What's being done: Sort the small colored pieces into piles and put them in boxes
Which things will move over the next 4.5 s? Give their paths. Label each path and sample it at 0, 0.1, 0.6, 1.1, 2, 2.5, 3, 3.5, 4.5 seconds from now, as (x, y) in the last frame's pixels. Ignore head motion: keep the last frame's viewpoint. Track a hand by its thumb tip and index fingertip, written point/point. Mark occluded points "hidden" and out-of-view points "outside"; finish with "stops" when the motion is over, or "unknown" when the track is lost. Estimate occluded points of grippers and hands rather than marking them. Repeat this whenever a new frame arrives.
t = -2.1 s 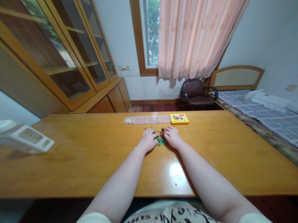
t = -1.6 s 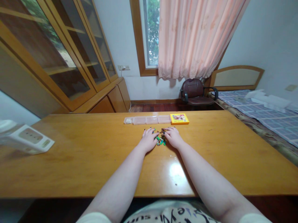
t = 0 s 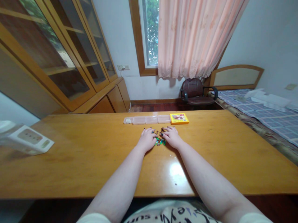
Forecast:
right hand: (162, 134)/(160, 136) (162, 134)/(160, 136) (163, 132)/(161, 134) (166, 131)/(165, 137) (164, 132)/(164, 138) (164, 132)/(164, 138) stops

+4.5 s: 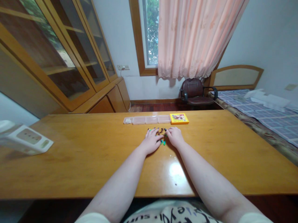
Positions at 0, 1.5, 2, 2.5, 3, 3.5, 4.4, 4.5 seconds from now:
pile of small multicolored pieces: (162, 142) (160, 142) (159, 142) (159, 142) (159, 143) (158, 143) stops
left hand: (160, 142)/(164, 137) (155, 140)/(160, 142) (155, 139)/(159, 140) (154, 139)/(159, 139) (156, 140)/(160, 141) (153, 138)/(158, 136) stops
right hand: (166, 130)/(166, 135) (164, 133)/(165, 140) (164, 133)/(166, 140) (163, 135)/(164, 142) (162, 134)/(163, 139) (162, 135)/(162, 141) (160, 139)/(160, 144) (159, 139)/(161, 144)

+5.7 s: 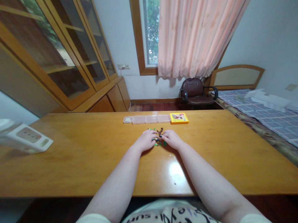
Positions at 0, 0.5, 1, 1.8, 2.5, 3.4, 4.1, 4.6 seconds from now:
left hand: (154, 140)/(160, 139) (153, 139)/(157, 140) (153, 138)/(157, 140) (153, 138)/(158, 138) (153, 137)/(156, 138) (153, 137)/(156, 137) (149, 136)/(153, 132) (151, 134)/(153, 127)

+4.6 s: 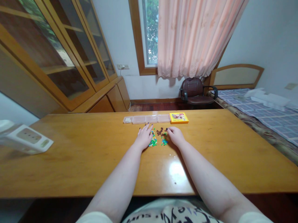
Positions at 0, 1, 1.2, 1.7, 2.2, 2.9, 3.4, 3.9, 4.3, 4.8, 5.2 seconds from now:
pile of small multicolored pieces: (154, 141) (158, 142) (163, 143) (158, 140) (153, 142) (153, 142) (153, 142) (153, 142) (153, 142) (153, 142) (156, 141)
left hand: (152, 134)/(153, 127) (158, 141)/(157, 132) (162, 141)/(163, 134) (163, 140)/(163, 132) (145, 134)/(149, 132) (149, 133)/(151, 128) (154, 134)/(156, 129) (157, 138)/(161, 136) (154, 134)/(155, 129) (146, 135)/(147, 131) (160, 140)/(156, 130)
right hand: (167, 130)/(166, 134) (165, 133)/(162, 135) (167, 132)/(165, 135) (164, 134)/(162, 136) (166, 131)/(163, 131) (164, 132)/(163, 134) (161, 138)/(159, 137) (164, 134)/(162, 135) (164, 133)/(162, 133) stops

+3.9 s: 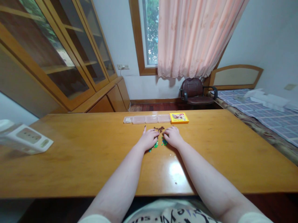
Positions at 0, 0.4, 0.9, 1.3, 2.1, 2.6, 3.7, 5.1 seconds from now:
pile of small multicolored pieces: (155, 144) (155, 144) (155, 144) (157, 141) (161, 141) (159, 143) (153, 143) (154, 143)
left hand: (157, 138)/(161, 136) (154, 134)/(155, 129) (146, 135)/(148, 131) (160, 140)/(156, 130) (161, 141)/(161, 132) (158, 139)/(160, 135) (148, 137)/(151, 137) (147, 142)/(151, 134)
right hand: (164, 134)/(163, 135) (164, 133)/(162, 133) (163, 134)/(161, 133) (163, 133)/(161, 133) (165, 132)/(162, 130) (165, 133)/(162, 133) (157, 143)/(155, 139) (156, 143)/(154, 136)

